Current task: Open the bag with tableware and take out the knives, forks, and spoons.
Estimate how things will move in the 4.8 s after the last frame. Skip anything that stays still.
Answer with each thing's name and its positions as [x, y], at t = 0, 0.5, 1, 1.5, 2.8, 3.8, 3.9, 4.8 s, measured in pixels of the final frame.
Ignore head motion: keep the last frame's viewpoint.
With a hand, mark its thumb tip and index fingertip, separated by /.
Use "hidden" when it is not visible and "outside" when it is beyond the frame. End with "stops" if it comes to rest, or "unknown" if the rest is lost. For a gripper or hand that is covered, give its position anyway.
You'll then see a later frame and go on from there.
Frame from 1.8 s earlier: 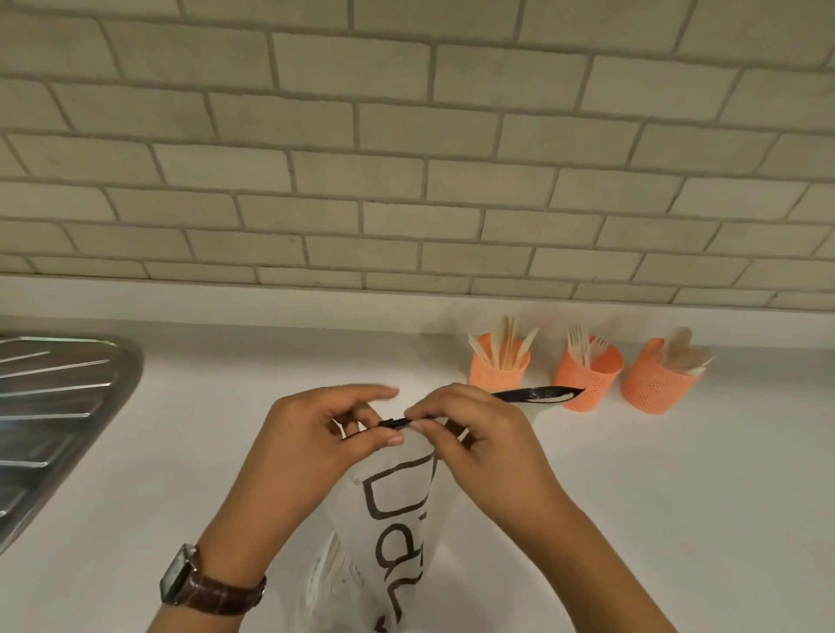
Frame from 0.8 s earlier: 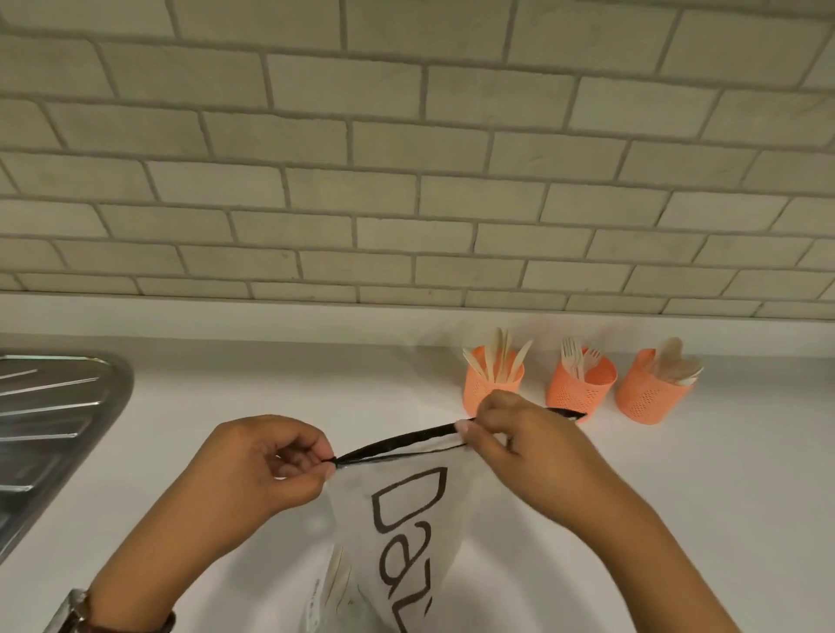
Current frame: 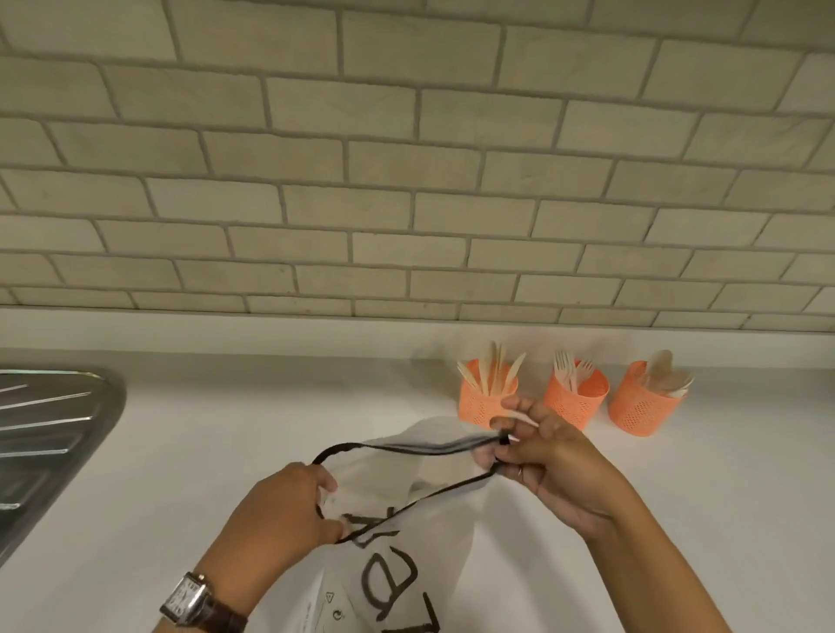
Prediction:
translucent plastic zip bag: [398, 535] [382, 497] [373, 496] [367, 498] [369, 517] [375, 520] [375, 515] [362, 522]
left hand: [357, 521]/[344, 485] [314, 477]/[324, 423] [343, 475]/[308, 427] [284, 492]/[313, 479] [266, 521]/[305, 471] [303, 517]/[275, 507] [281, 524]/[289, 527] [301, 493]/[325, 487]
right hand: [492, 458]/[491, 407] [526, 482]/[528, 450] [450, 483]/[467, 446] [465, 483]/[452, 473] [462, 474]/[458, 489] [465, 482]/[468, 503] [461, 473]/[453, 490] [431, 503]/[440, 497]

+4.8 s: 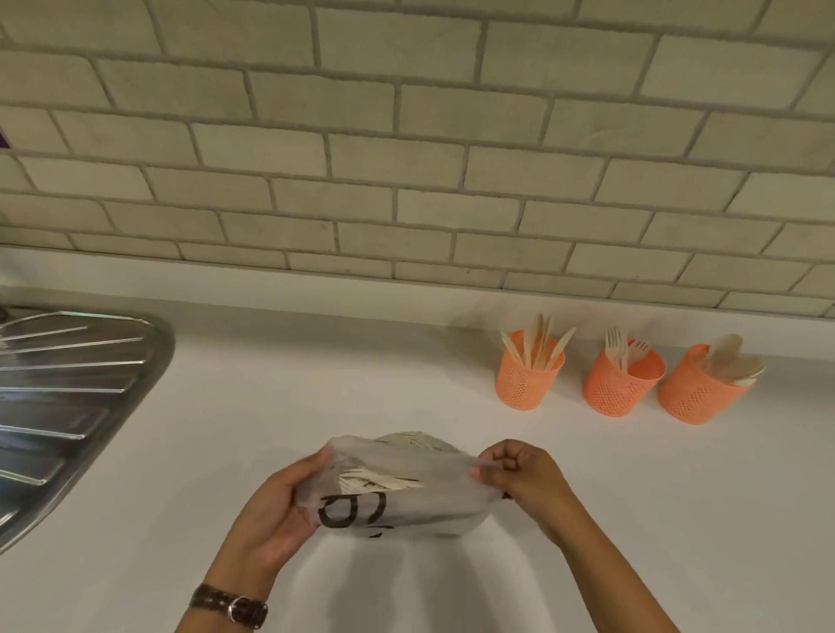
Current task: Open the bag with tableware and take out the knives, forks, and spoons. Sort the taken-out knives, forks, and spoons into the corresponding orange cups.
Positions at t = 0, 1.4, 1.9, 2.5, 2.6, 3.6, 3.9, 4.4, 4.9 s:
translucent plastic zip bag: [402, 486] [393, 471] [390, 472] [389, 471] [387, 469] [392, 461] [391, 469] [331, 482] [331, 482]
bunch of white plastic cutlery: hidden hidden hidden hidden [385, 460] [442, 389] [531, 384] [670, 455] [815, 487]
left hand: [344, 452]/[366, 448] [420, 541]/[348, 437] [389, 532]/[328, 433] [386, 523]/[328, 426] [382, 522]/[328, 426] [368, 499]/[316, 416] [366, 501]/[330, 429] [507, 464]/[517, 448] outside/[817, 456]
right hand: [470, 474]/[481, 468] [429, 431]/[425, 414] [408, 499]/[377, 465] [425, 490]/[403, 474] [446, 506]/[419, 490] [446, 436]/[442, 418] [503, 393]/[501, 397] [636, 458]/[642, 470] [780, 495]/[787, 481]

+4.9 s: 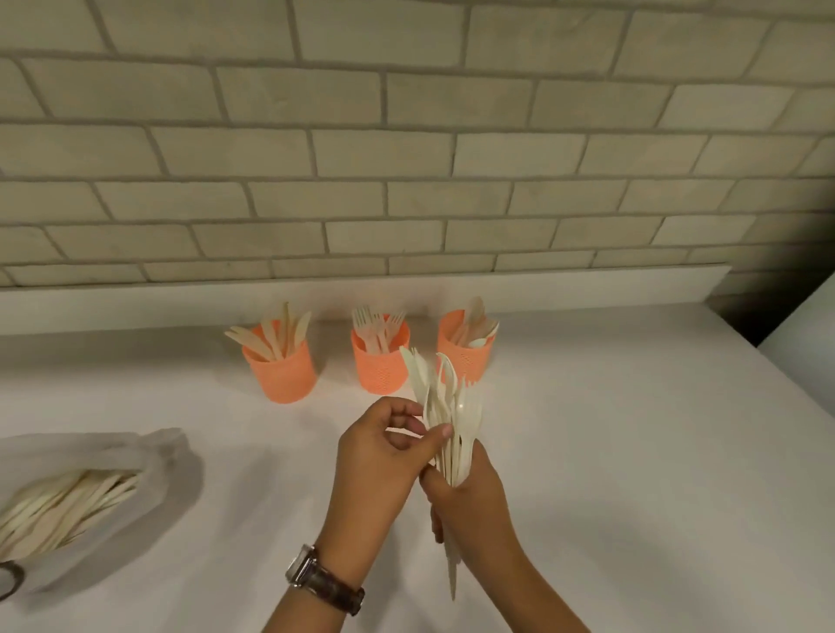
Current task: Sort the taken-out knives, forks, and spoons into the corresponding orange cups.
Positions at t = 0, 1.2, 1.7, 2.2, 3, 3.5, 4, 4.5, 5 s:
bunch of white plastic cutlery: [451, 444] [478, 398] [442, 415] [431, 414] [420, 415] [419, 415] [438, 402] [425, 390] [426, 397]
white plastic knife: hidden hidden [418, 376] [239, 298] hidden hidden hidden hidden hidden
pair of white plastic knives: hidden hidden hidden hidden [395, 379] [386, 388] [308, 311] [264, 334] hidden
white plastic spoon: hidden hidden hidden hidden hidden hidden [416, 363] [402, 352] [403, 356]
left hand: [451, 427]/[429, 416] [376, 324]/[357, 310] [424, 376]/[413, 373] [234, 294]/[223, 295] [400, 370]/[388, 373] [377, 376]/[388, 376] [288, 303]/[302, 301] [263, 342]/[245, 330] [407, 387]/[403, 387]
right hand: [420, 458]/[427, 443] [450, 400]/[447, 405] [410, 418]/[415, 422] [405, 413]/[403, 420] [393, 411]/[388, 415] [397, 406]/[388, 412] [413, 393]/[407, 403] [397, 383]/[395, 393] [392, 407]/[394, 409]

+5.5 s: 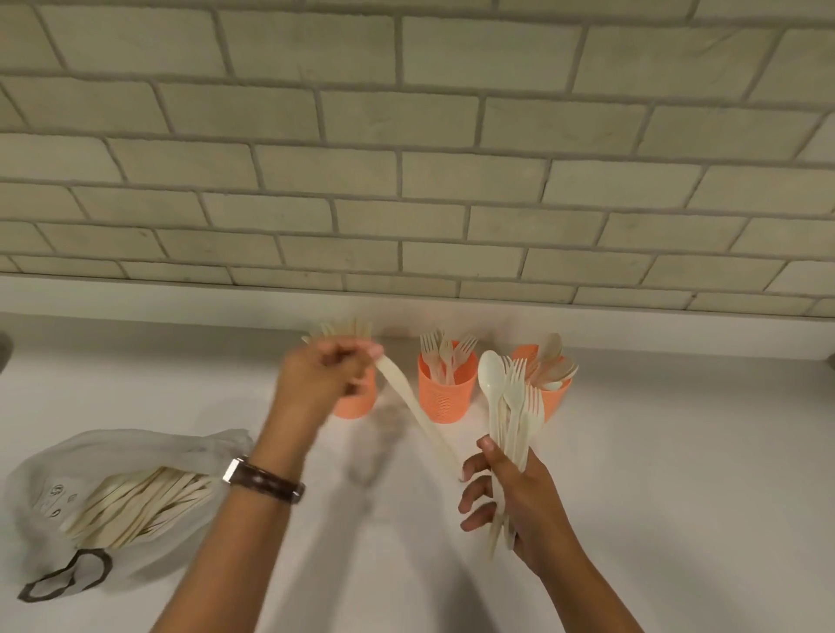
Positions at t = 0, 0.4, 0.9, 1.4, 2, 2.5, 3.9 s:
bunch of white plastic cutlery: [511, 444] [506, 446] [507, 449] [571, 458] [580, 448] [503, 436] [503, 446]
white plastic knife: [417, 411] [321, 340] hidden hidden hidden hidden hidden
white plastic spoon: [493, 402] [487, 405] [483, 407] [482, 308] hidden hidden hidden
left hand: [374, 352]/[375, 347] [307, 309]/[303, 305] [473, 402]/[473, 400] [468, 293]/[472, 296] [540, 359]/[537, 369] [487, 410]/[477, 409] [496, 398]/[494, 402]
right hand: [479, 436]/[473, 443] [476, 439]/[473, 442] [486, 441]/[469, 456] [550, 450]/[528, 461] [563, 437]/[533, 442] [481, 431]/[453, 443] [463, 448]/[469, 449]

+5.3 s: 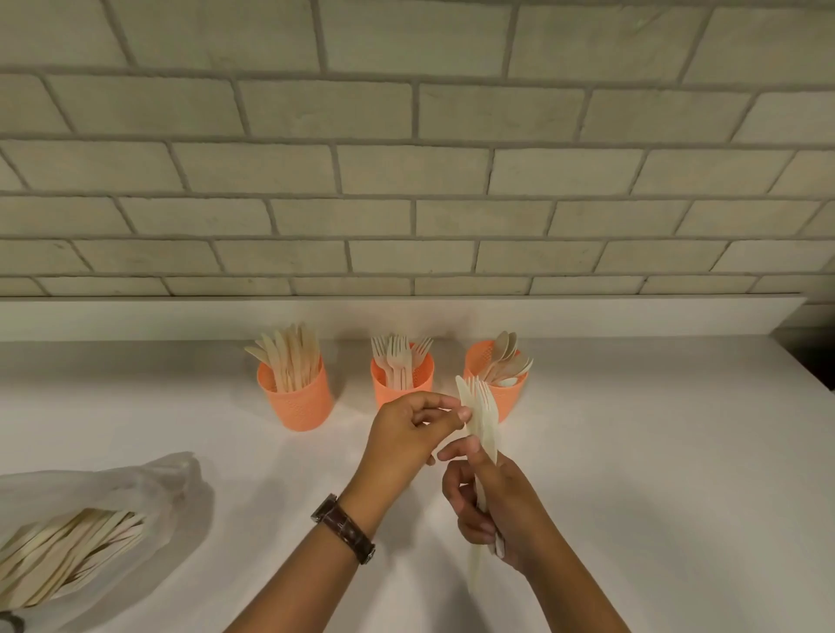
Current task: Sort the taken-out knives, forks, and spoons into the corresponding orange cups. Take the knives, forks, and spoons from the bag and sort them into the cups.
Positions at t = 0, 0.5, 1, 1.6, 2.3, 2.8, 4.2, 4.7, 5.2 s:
translucent plastic zip bag: [78, 546] [78, 546] [78, 546] [78, 546] [78, 546] [78, 546] [78, 546] [48, 563] [52, 553]
bunch of white plastic cutlery: [484, 450] [481, 454] [482, 441] [486, 433] [464, 432] [455, 437] hidden hidden hidden
white plastic knife: [472, 450] [446, 437] [423, 548] [402, 555] [243, 304] hidden hidden hidden hidden
left hand: [467, 410]/[463, 405] [431, 378]/[431, 377] [473, 493]/[459, 498] [470, 503]/[473, 483] [250, 290]/[238, 291] [271, 342]/[249, 334] [19, 546]/[7, 534] outside/[8, 529] outside
right hand: [460, 431]/[437, 463] [468, 432]/[427, 465] [464, 417]/[448, 453] [472, 407]/[459, 448] [456, 412]/[439, 445] [454, 422]/[431, 438] [327, 447]/[321, 444] [43, 588]/[29, 551] [110, 579]/[86, 558]

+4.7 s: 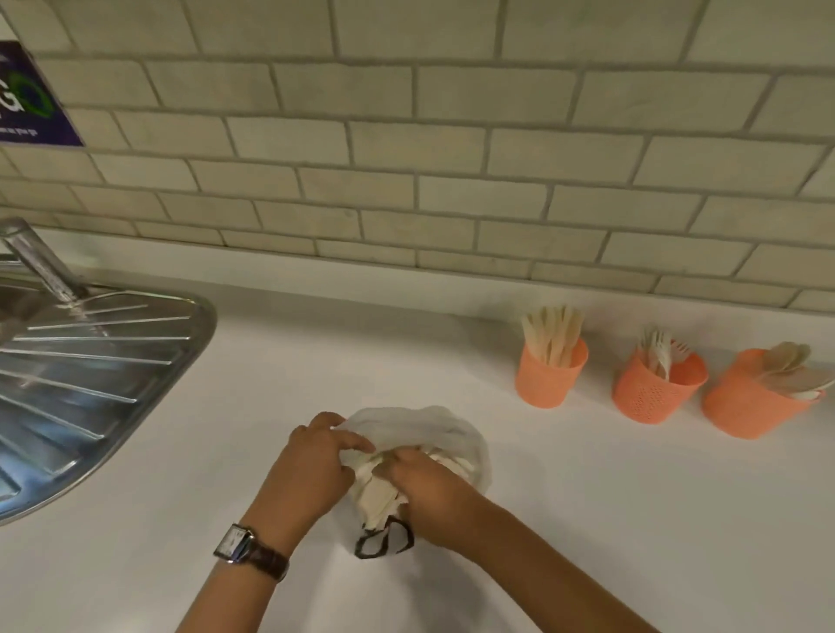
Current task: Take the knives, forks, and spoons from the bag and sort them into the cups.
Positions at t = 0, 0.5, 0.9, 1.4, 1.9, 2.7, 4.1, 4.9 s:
translucent plastic zip bag: [411, 472] [393, 466] [391, 458] [394, 467] [342, 470] stops
second bunch of white plastic cutlery: hidden [374, 448] [385, 441] [540, 397] [772, 486] outside outside outside
white plastic knives: hidden hidden hidden [510, 354] [761, 420] outside [666, 341] hidden
white plastic spoon: hidden hidden hidden [545, 384] [757, 468] outside [832, 454] [800, 346]
left hand: [347, 464]/[376, 438] [338, 465]/[362, 393] [318, 466]/[356, 404] [342, 443]/[357, 407] [675, 434]/[698, 424] [819, 421]/outside [833, 446]/[832, 458] [783, 328]/[782, 321]
right hand: [397, 493]/[376, 460] [417, 500]/[400, 477] [413, 442]/[399, 442] [508, 400]/[502, 404] [726, 466]/[712, 470] outside [784, 482]/[798, 465] outside/[828, 463]

